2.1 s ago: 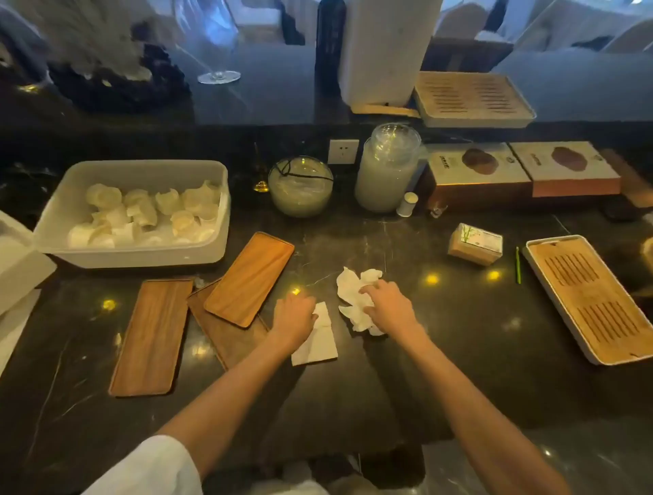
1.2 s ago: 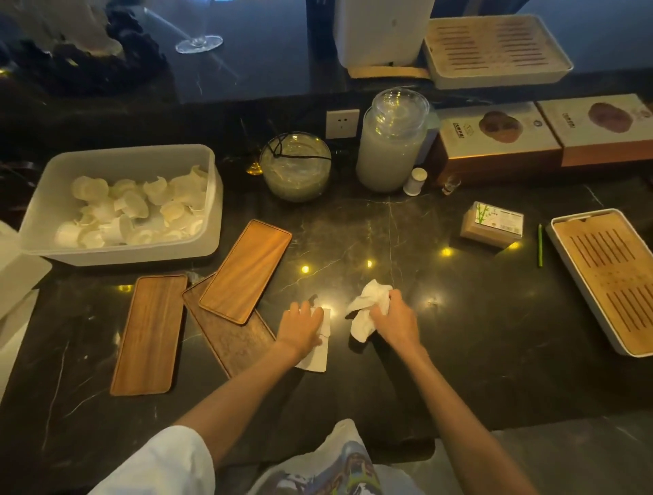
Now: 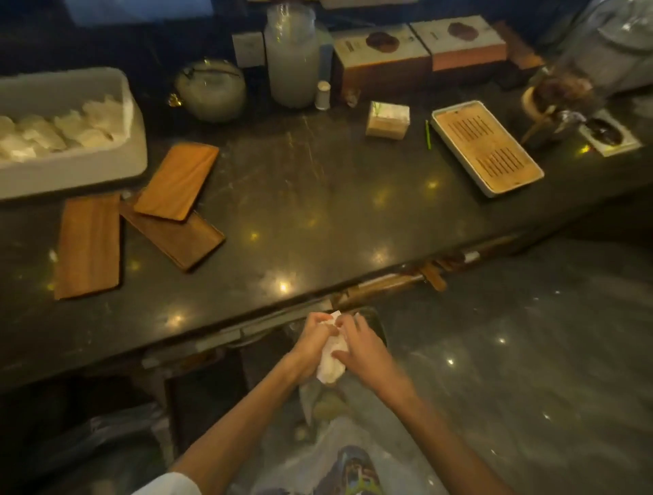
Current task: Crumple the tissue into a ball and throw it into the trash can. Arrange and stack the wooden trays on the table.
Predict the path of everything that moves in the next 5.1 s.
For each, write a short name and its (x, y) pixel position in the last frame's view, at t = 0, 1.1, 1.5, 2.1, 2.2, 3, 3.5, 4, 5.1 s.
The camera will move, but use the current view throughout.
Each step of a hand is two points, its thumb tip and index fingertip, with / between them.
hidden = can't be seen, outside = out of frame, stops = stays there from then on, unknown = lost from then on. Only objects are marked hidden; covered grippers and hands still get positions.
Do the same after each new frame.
crumpled white tissue: (332, 352) (359, 337) (357, 336) (357, 336) (357, 336) (357, 336) (357, 336) hidden hidden
left hand: (335, 334)/(332, 321) (358, 345)/(350, 335) (357, 345)/(355, 342) (339, 359)/(327, 345) (321, 365)/(306, 355) (97, 330)/(80, 334) (96, 242)/(91, 254) (98, 174)/(96, 189) (153, 152)/(157, 166)
right hand: (335, 351)/(335, 322) (371, 349)/(374, 336) (389, 344)/(389, 343) (403, 359)/(397, 324) (389, 365)/(381, 320) (192, 304)/(207, 268) (190, 210)/(208, 194) (179, 166)/(201, 163) (203, 171)/(204, 169)

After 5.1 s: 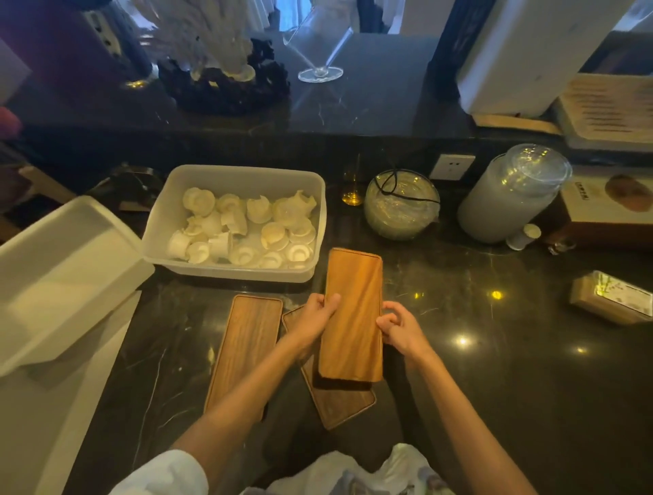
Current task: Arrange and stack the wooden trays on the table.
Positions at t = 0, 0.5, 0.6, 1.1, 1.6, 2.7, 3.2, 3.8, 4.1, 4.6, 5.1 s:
light orange wooden tray: (352, 314) (308, 358) (331, 369) (391, 382) (256, 381) hidden (227, 453) hidden hidden hidden hidden
dark brown wooden tray: (335, 388) (335, 388) (335, 388) (335, 388) (325, 362) (252, 373) (227, 376) (246, 352) (251, 354) (250, 355) (265, 366)
medium brown wooden tray: (244, 355) (244, 355) (244, 355) (244, 355) (244, 355) (244, 355) (244, 355) (228, 418) (238, 392) (253, 351) (267, 314)
left hand: (340, 295)/(334, 302) (284, 359)/(279, 343) (282, 358)/(275, 342) (342, 371)/(340, 362) (238, 363)/(237, 361) (237, 355)/(232, 343) (216, 358)/(211, 344) (224, 336)/(223, 332) (226, 340)/(228, 341) (222, 338)/(229, 339) (251, 376)/(250, 366)
right hand: (377, 320)/(377, 310) (345, 382)/(351, 370) (372, 380)/(380, 372) (446, 385)/(443, 380) (342, 355)/(350, 354) (260, 373)/(265, 368) (241, 379)/(247, 364) (252, 357)/(266, 343) (259, 357)/(271, 340) (258, 359)/(271, 348) (281, 355)/(284, 331)

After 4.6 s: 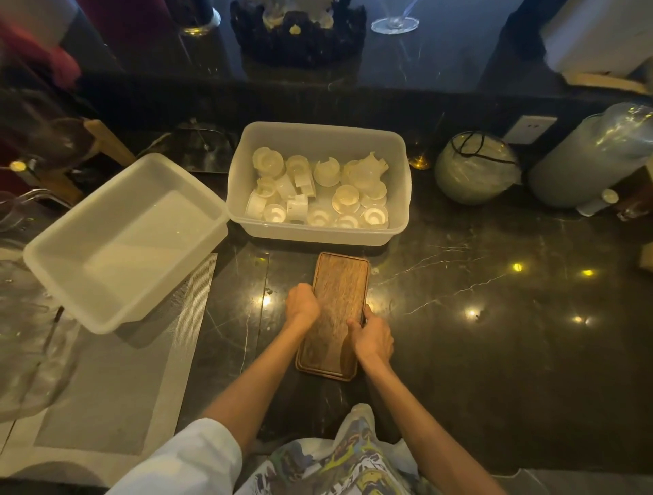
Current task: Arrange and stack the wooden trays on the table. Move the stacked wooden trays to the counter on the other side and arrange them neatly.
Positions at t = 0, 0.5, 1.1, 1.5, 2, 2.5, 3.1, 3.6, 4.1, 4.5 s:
light orange wooden tray: hidden hidden hidden (398, 293) (402, 310) hidden hidden hidden hidden hidden
dark brown wooden tray: (334, 315) (349, 327) (373, 332) (400, 320) (406, 325) (410, 317) (458, 334) (642, 410) outside outside
medium brown wooden tray: (340, 312) (351, 278) (347, 299) (407, 296) (430, 315) hidden hidden hidden hidden hidden
left hand: (310, 298)/(314, 300) (345, 334)/(337, 325) (333, 329)/(319, 315) (353, 329)/(338, 304) (364, 330)/(353, 299) (373, 301)/(357, 290) (415, 297)/(403, 296) (578, 343)/(571, 347) outside outside
right hand: (350, 318)/(358, 309) (370, 315)/(367, 293) (408, 332)/(416, 332) (441, 322)/(448, 298) (443, 333)/(452, 303) (445, 310)/(453, 290) (507, 314)/(487, 313) outside outside outside

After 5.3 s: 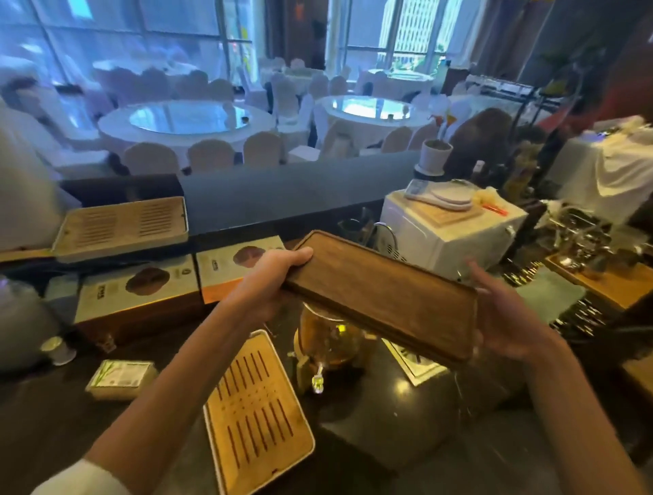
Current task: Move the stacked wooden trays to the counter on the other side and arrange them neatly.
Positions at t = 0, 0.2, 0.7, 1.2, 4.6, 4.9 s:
dark brown wooden tray: (383, 296) (406, 258) (374, 199) (324, 248) (310, 254) (310, 256)
left hand: (314, 252)/(309, 260) (352, 219)/(345, 228) (332, 171)/(335, 196) (311, 246)/(307, 246) (306, 268)/(312, 273) (302, 268)/(311, 276)
right hand: (468, 260)/(429, 284) (456, 221)/(423, 240) (385, 192)/(374, 201) (331, 246)/(329, 245) unknown

